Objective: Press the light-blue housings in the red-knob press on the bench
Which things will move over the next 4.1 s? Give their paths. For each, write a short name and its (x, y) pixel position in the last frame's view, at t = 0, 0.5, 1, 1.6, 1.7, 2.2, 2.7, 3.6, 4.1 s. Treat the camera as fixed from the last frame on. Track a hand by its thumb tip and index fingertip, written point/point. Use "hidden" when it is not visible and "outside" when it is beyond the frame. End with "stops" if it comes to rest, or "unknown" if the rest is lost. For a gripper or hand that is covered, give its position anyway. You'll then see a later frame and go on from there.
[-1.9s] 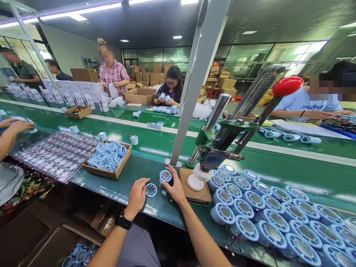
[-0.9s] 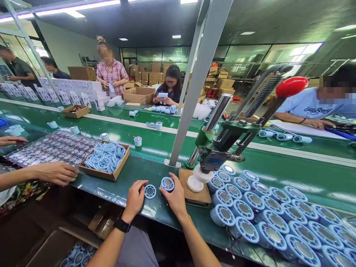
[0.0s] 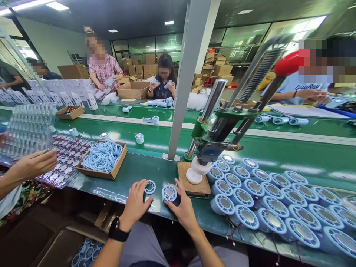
light-blue slotted ring: (149, 187) (150, 182) (142, 173) (145, 171) (145, 171) (145, 171) (145, 171) (145, 171) (170, 192)
left hand: (149, 195)/(149, 181) (148, 185)/(148, 170) (141, 179)/(142, 161) (142, 176)/(137, 158) (145, 177)/(141, 160) (141, 171)/(147, 162) (142, 174)/(147, 159) (150, 180)/(149, 163) (168, 198)/(169, 173)

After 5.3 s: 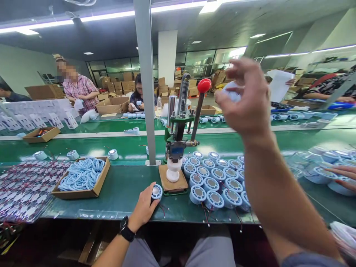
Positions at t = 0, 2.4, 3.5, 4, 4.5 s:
light-blue housing: (157, 193) (174, 174) (172, 168) (290, 203) (280, 199)
light-blue slotted ring: (157, 191) hidden hidden (287, 199) hidden
light-blue housing: (113, 154) (135, 148) (138, 177) stops
left hand: (156, 199)/(156, 183) (137, 153)/(134, 148) unknown
right hand: (216, 89)/(226, 59) (203, 75)/(196, 82) (166, 167)/(182, 156) (271, 192)/(288, 193) (175, 188)/(169, 177)

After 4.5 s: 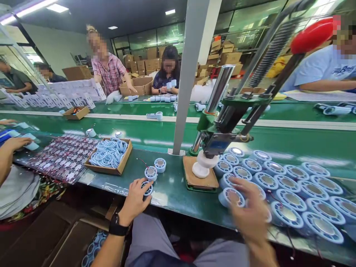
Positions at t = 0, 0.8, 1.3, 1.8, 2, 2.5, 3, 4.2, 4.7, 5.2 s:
light-blue housing: (160, 165) (183, 190) (178, 188) (180, 188) (181, 189) (212, 171) (211, 173) (208, 172) outside outside
light-blue slotted ring: (147, 188) (157, 187) (174, 185) (178, 185) (178, 187) hidden hidden (212, 172) outside outside
light-blue housing: (151, 174) (151, 174) (151, 174) (151, 174) (151, 174) (151, 174) (156, 166) (174, 171) stops
press lever with red knob: (313, 36) (313, 36) (313, 36) (313, 36) (313, 36) (294, 44) (313, 246) (316, 31) stops
left hand: (149, 193)/(153, 182) (157, 195)/(161, 176) (173, 192)/(173, 172) (177, 195)/(179, 175) (179, 191)/(178, 175) (210, 171)/(207, 157) (160, 168)/(166, 155) (119, 141)/(117, 141) (141, 168)/(144, 167) (151, 182)/(149, 168)
right hand: (206, 186)/(201, 173) (184, 199)/(177, 186) (177, 192)/(180, 178) (179, 195)/(180, 177) (188, 193)/(183, 174) (303, 12)/(268, 38) (311, 231)/(292, 225) (205, 175)/(217, 165) outside (266, 202)/(275, 188)

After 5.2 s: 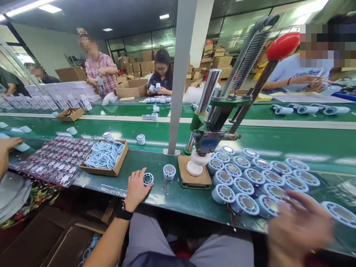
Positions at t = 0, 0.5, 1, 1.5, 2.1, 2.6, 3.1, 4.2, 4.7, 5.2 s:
light-blue housing: (169, 172) (168, 172) (169, 184) (170, 185) (198, 168) (196, 167) (196, 167) (305, 224) (355, 236) (342, 227)
light-blue slotted ring: (147, 179) (146, 174) (170, 181) (170, 183) hidden hidden hidden (313, 226) outside (345, 226)
light-blue housing: (141, 139) (141, 139) (141, 139) (141, 139) (141, 139) (157, 141) (157, 153) (166, 164) stops
light-blue slotted ring: hidden hidden hidden hidden hidden hidden hidden (121, 145) (144, 172) (144, 174)
press lever with red knob: (284, 46) (284, 46) (284, 46) (284, 46) (276, 50) (259, 223) hidden (283, 45) stops
left hand: (147, 183)/(145, 168) (148, 178)/(146, 166) (171, 189)/(165, 165) (172, 189)/(169, 175) (206, 169)/(201, 156) (155, 140)/(156, 134) (162, 148)/(158, 145) (122, 144)/(120, 142) (142, 169)/(144, 166) (144, 179)/(142, 164)
right hand: (252, 197)/(259, 183) (166, 178)/(168, 164) (171, 191)/(174, 170) (173, 192)/(169, 175) (306, 16)/(253, 54) (282, 237)/(258, 223) unknown

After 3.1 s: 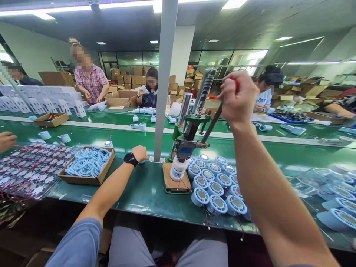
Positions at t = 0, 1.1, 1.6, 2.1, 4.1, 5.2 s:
light-blue housing: (177, 172) (253, 212) (286, 220) (276, 212) hidden hidden
light-blue slotted ring: hidden (256, 212) (288, 218) (277, 211) hidden hidden
light-blue housing: (143, 159) (151, 170) (151, 170) (151, 170) (164, 169) (177, 172)
light-blue slotted ring: hidden (117, 151) (130, 177) (129, 179) (166, 166) hidden
left hand: (148, 155)/(145, 152) (109, 150)/(107, 148) (128, 175)/(131, 172) (130, 185)/(128, 170) (168, 174)/(167, 164) unknown

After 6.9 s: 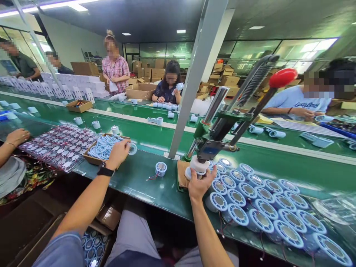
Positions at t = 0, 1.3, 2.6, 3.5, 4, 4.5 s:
light-blue housing: (196, 173) (322, 240) (322, 240) hidden hidden hidden
light-blue housing: (161, 169) (161, 169) (167, 190) (194, 171) stops
light-blue slotted ring: (131, 148) (148, 174) (168, 187) hidden hidden hidden
press lever with red knob: (283, 78) (283, 78) (283, 78) (274, 80) (277, 78) (281, 77)
left hand: (128, 146)/(131, 143) (149, 178)/(151, 170) (168, 194)/(168, 179) (201, 176)/(200, 163) (199, 181)/(192, 157) (184, 191)/(184, 169)
right hand: (191, 167)/(213, 165) (232, 194)/(232, 180) (168, 198)/(167, 179) (305, 58)/(263, 71) unknown

